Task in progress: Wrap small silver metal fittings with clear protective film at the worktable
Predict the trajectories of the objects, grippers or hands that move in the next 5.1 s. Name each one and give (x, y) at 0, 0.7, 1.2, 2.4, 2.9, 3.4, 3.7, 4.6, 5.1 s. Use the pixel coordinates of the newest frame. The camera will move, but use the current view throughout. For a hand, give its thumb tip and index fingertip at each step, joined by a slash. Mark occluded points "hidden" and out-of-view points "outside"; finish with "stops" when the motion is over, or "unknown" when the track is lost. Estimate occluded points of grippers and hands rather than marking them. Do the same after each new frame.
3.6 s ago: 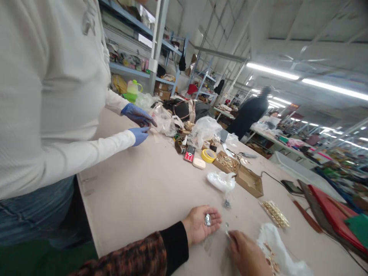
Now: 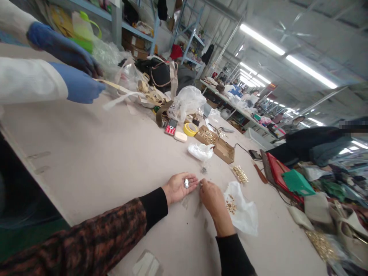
small silver metal fittings: (186, 183) (185, 183) (185, 184) hidden hidden hidden (178, 213) (177, 221) hidden
small clear plastic film pouch: (204, 169) (204, 169) (202, 169) hidden (199, 211) (189, 192) (184, 191) (192, 202) (185, 208)
right hand: (205, 188)/(202, 188) (203, 178)/(202, 173) (205, 171)/(205, 172) unknown

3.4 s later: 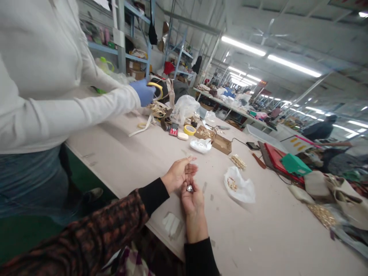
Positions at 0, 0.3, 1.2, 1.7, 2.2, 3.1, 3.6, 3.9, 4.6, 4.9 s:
small clear plastic film pouch: (191, 159) (188, 160) (194, 164) (190, 164) (194, 176) (188, 182) (191, 180) stops
left hand: (191, 158)/(196, 159) (190, 160)/(195, 161) (193, 163)/(198, 164) (192, 166)/(196, 168) (199, 181)/(196, 190) (188, 188)/(185, 193) (195, 199)/(198, 188) (197, 197)/(194, 189) (194, 202)/(195, 188) (194, 202)/(194, 189)

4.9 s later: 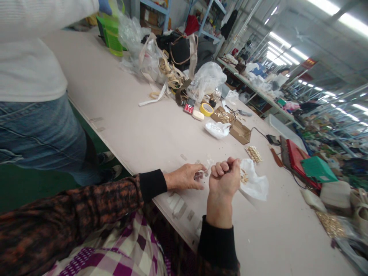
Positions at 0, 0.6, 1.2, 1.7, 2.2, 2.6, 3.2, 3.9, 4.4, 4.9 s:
small silver metal fittings: (199, 176) (199, 176) (198, 175) (202, 186) (208, 201) (202, 206) (198, 205) (195, 203) (191, 201) hidden
small clear plastic film pouch: (204, 169) (203, 170) (202, 169) (205, 171) (217, 191) (215, 196) (212, 196) (212, 193) (207, 190) (208, 191)
left hand: (203, 190)/(205, 176) (203, 189)/(203, 177) (204, 187)/(202, 177) (206, 191)/(211, 173) (220, 199)/(216, 198) (212, 202)/(212, 205) (207, 201)/(207, 205) (205, 198)/(205, 203) (207, 199)/(205, 198) (208, 206)/(212, 198)
right hand: (238, 158)/(229, 160) (237, 160)/(229, 161) (234, 159)/(229, 154) (207, 183)/(209, 174) (220, 195)/(213, 193) (229, 199)/(222, 192) (226, 195)/(230, 189) (228, 193)/(233, 187) (221, 191)/(227, 186) (219, 189)/(223, 182)

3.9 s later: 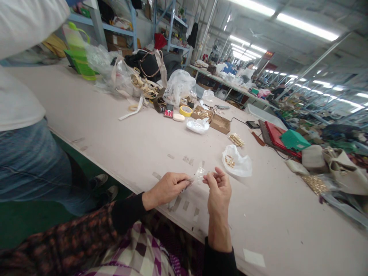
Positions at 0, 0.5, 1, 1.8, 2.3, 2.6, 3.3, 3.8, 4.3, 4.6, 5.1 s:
small silver metal fittings: (183, 190) (178, 189) hidden hidden (180, 188) (181, 185) (182, 185) (184, 184) (185, 184) (187, 181) (182, 175)
small clear plastic film pouch: (196, 178) (191, 176) (191, 176) (188, 175) (183, 180) (182, 177) (184, 177) (190, 177) (189, 179) (191, 178) (187, 175)
left hand: (190, 183)/(192, 189) (191, 182)/(191, 184) (190, 186)/(195, 181) (191, 165)/(189, 169) (185, 156)/(183, 160) (186, 156)/(186, 158) (175, 157)/(186, 158) (188, 183)/(189, 183) (189, 178)/(188, 180) (192, 183)/(190, 177) (193, 179)/(186, 173)
right hand: (208, 173)/(215, 169) (203, 173)/(209, 169) (200, 172)/(205, 167) (196, 175)/(200, 170) (196, 186)/(195, 188) (207, 184)/(209, 181) (196, 173)/(197, 173) (198, 172)/(199, 173) (192, 179)/(196, 182) (194, 176)/(198, 180) (194, 182)/(193, 181)

